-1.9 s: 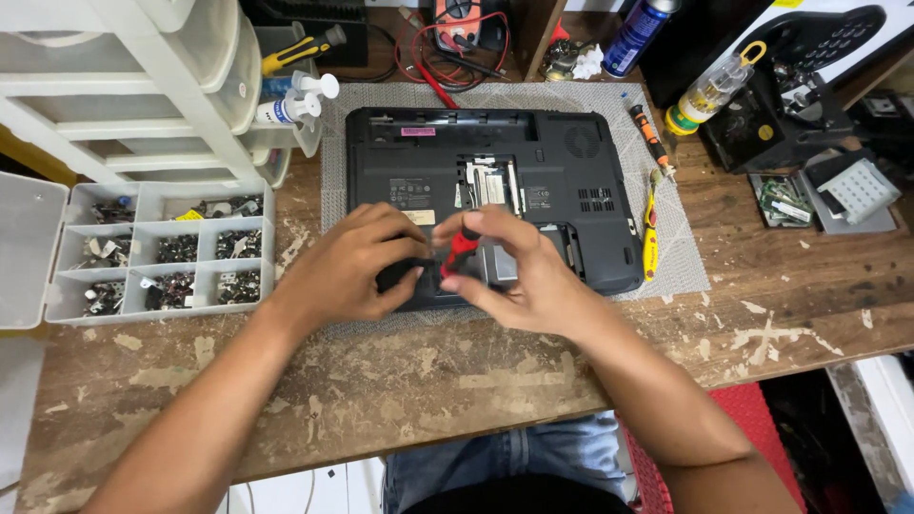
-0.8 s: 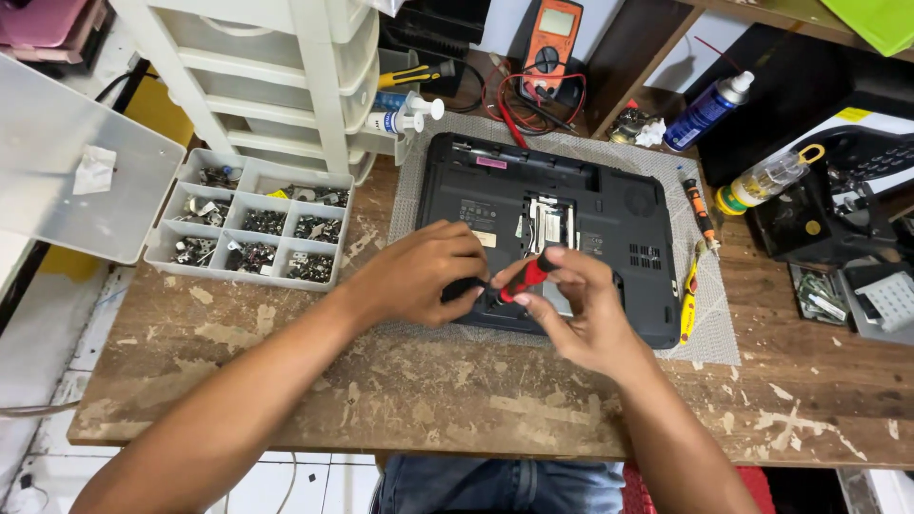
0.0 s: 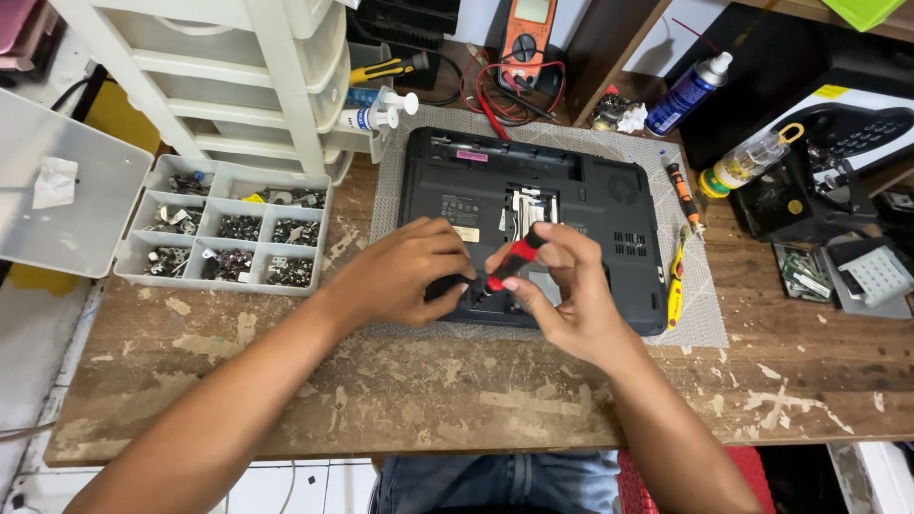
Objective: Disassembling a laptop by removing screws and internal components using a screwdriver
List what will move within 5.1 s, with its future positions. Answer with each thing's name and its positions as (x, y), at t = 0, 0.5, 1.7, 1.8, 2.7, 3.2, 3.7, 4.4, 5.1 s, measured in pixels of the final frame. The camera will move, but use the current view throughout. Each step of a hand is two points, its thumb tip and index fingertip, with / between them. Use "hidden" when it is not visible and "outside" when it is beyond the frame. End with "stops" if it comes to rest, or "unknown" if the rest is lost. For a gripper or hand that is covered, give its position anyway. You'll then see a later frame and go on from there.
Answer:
red and black screwdriver: (513, 261) (508, 271) (508, 283) (508, 279) (510, 270) (513, 280) (512, 277) (512, 275) (583, 217)
left hand: (462, 289)/(462, 281) (460, 291)/(463, 281) (459, 291)/(462, 281) (461, 291)/(463, 281) (443, 281)/(460, 278) (437, 241)/(452, 258) (444, 262)/(452, 265) (452, 266)/(453, 268) (481, 290)/(487, 261)
right hand: (502, 288)/(535, 229) (499, 299)/(526, 246) (497, 307)/(510, 256) (494, 308)/(514, 254) (499, 300)/(530, 252) (505, 304)/(525, 258) (503, 304)/(527, 251) (503, 299)/(528, 248) (565, 231)/(646, 178)

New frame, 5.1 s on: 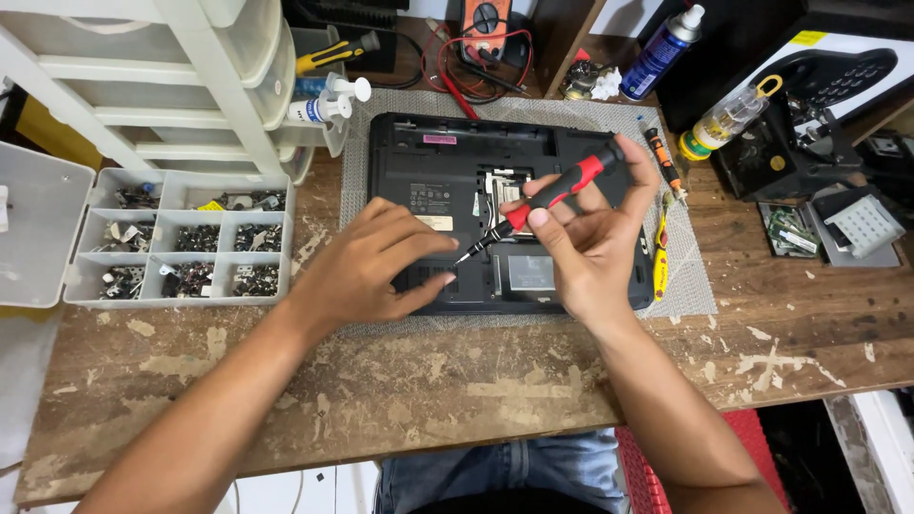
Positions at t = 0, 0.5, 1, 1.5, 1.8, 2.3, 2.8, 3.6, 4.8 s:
red and black screwdriver: (550, 196) (544, 195) (545, 194) (536, 200) (503, 211) (492, 226) stops
orange and black screwdriver: (663, 158) (663, 158) (663, 158) (663, 158) (663, 158) (663, 158) (663, 158) (662, 156) (533, 207)
small metal screwdriver bit: (461, 258) (461, 256) (456, 252) (442, 219) (428, 229) hidden hidden hidden hidden
left hand: (455, 281)/(458, 250) (452, 271)/(451, 265) (447, 265)/(444, 266) (443, 254)/(442, 251) (441, 248)/(441, 249) (444, 253)/(444, 252) (449, 246)/(448, 242) (453, 243)/(456, 239) (452, 252)/(452, 249)
right hand: (535, 212)/(614, 147) (532, 211)/(610, 147) (535, 209)/(614, 147) (524, 200)/(586, 164) (493, 212)/(517, 184) (482, 238)/(485, 225) (500, 225)/(505, 209) (666, 187)/(668, 170) (512, 228)/(531, 198)

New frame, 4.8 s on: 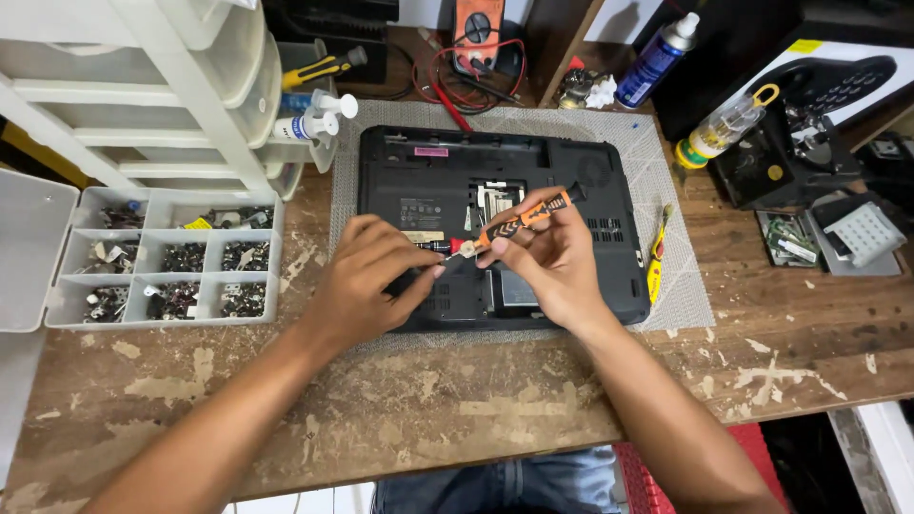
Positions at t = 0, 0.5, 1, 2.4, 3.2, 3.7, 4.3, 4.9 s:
orange and black screwdriver: (520, 221) (504, 226) (521, 218) (564, 196) stops
left hand: (438, 267)/(439, 265) (435, 262)/(439, 259) (447, 281)/(446, 233) (418, 254)/(424, 249) (426, 258)/(434, 252) (426, 259)/(435, 251) (414, 279)/(411, 274) (401, 319)/(402, 298)
right hand: (499, 243)/(518, 211) (491, 248)/(500, 221) (509, 232)/(513, 210) (472, 318)/(466, 308) (478, 309)/(494, 305) (474, 280)/(486, 279) (458, 290)/(458, 253) (452, 312)/(456, 305)

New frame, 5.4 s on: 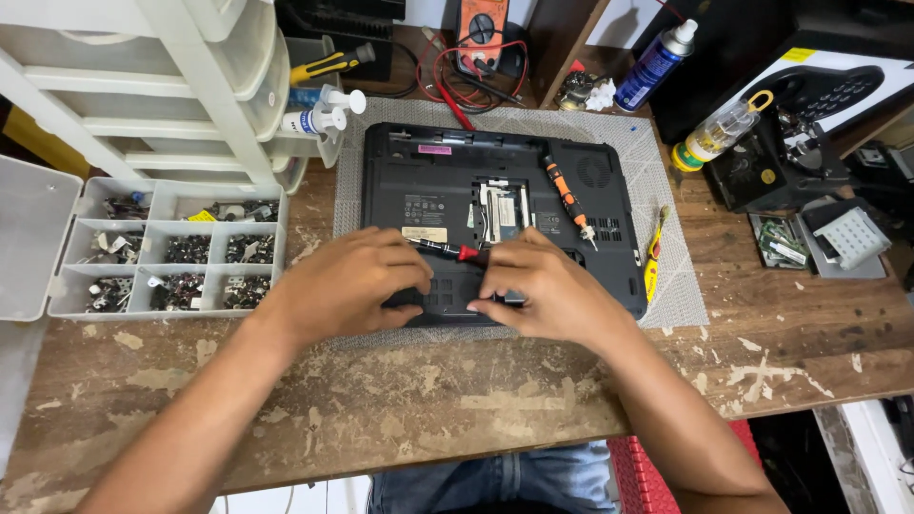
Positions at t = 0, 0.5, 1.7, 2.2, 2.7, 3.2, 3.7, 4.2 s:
red and black screwdriver: (470, 254) (470, 254) (470, 254) (470, 254) (487, 252) (558, 273) (552, 276) (546, 282)
left hand: (417, 312)/(422, 293) (429, 318)/(432, 301) (438, 316)/(440, 302) (469, 323)/(474, 286) (476, 321)/(475, 288) (476, 318)/(461, 279) (477, 317)/(469, 277) (484, 318)/(474, 275)
right hand: (475, 308)/(481, 304) (479, 317)/(476, 314) (492, 322)/(498, 321) (493, 304)/(504, 313) (500, 262)/(498, 252) (572, 280)/(565, 272) (566, 282)/(557, 278) (557, 286)/(546, 287)

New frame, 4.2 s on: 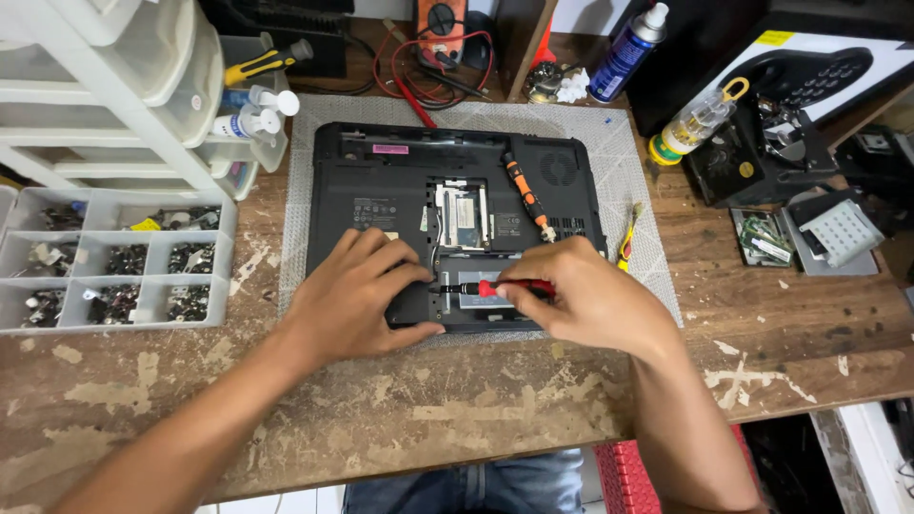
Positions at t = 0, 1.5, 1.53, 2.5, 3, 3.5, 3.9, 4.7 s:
red and black screwdriver: (497, 288) (492, 281) (492, 281) (492, 278) (491, 278) (492, 280) (511, 272) (511, 286)
small metal screwdriver bit: (434, 288) (435, 288) (434, 289) (436, 284) (435, 283) (436, 286) (437, 287) (468, 254)
left hand: (434, 327)/(423, 282) (440, 333)/(429, 284) (440, 332)/(429, 284) (396, 338)/(392, 280) (415, 338)/(408, 279) (416, 340)/(410, 276) (418, 332)/(418, 281) (417, 333)/(415, 294)
right hand: (503, 294)/(494, 295) (488, 288)/(483, 281) (487, 288)/(482, 281) (488, 283)/(500, 288) (488, 280)/(501, 289) (486, 280)/(501, 289) (506, 279)/(512, 277) (489, 265)/(482, 265)

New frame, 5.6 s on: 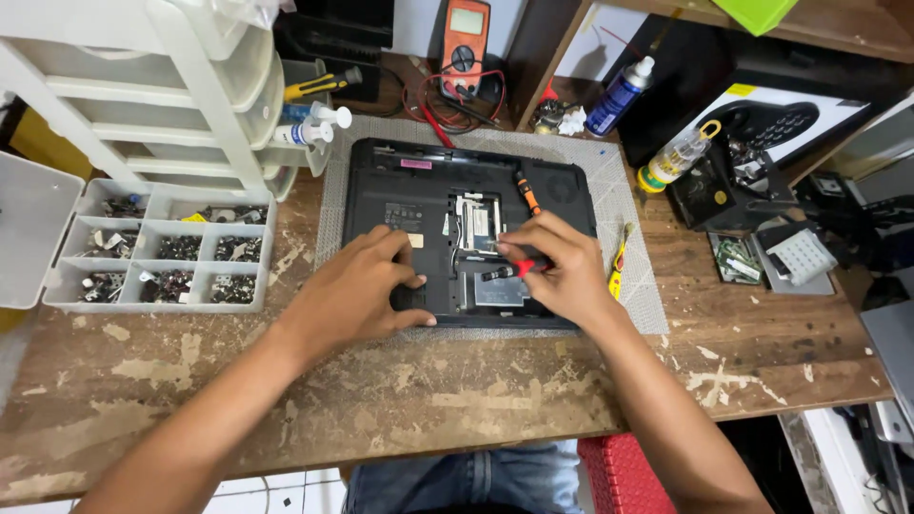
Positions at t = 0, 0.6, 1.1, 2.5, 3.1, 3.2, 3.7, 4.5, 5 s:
red and black screwdriver: (526, 266) (433, 246) (452, 240) (441, 250) (431, 230) (417, 227) (439, 226) stops
small metal screwdriver bit: (490, 253) (392, 250) (390, 239) (389, 238) (376, 223) stops
small black vented laptop cover panel: (413, 297) (413, 297) (413, 297) (413, 297) (413, 297) (413, 297) (413, 297) (428, 294) (437, 292)
left hand: (422, 321)/(409, 290) (390, 257)/(396, 252) (379, 236)/(386, 236) (380, 234)/(385, 231) (364, 225)/(374, 217) (361, 223)/(372, 220) (370, 235)/(373, 230) (362, 229)/(368, 229) (370, 235)/(375, 233)
right hand: (498, 245)/(495, 244) (404, 251)/(406, 261) (433, 244)/(428, 242) (425, 255)/(418, 248) (421, 240)/(420, 226) (411, 248)/(410, 235) (383, 298)/(378, 300) (375, 304)/(362, 303) (403, 295)/(396, 283)

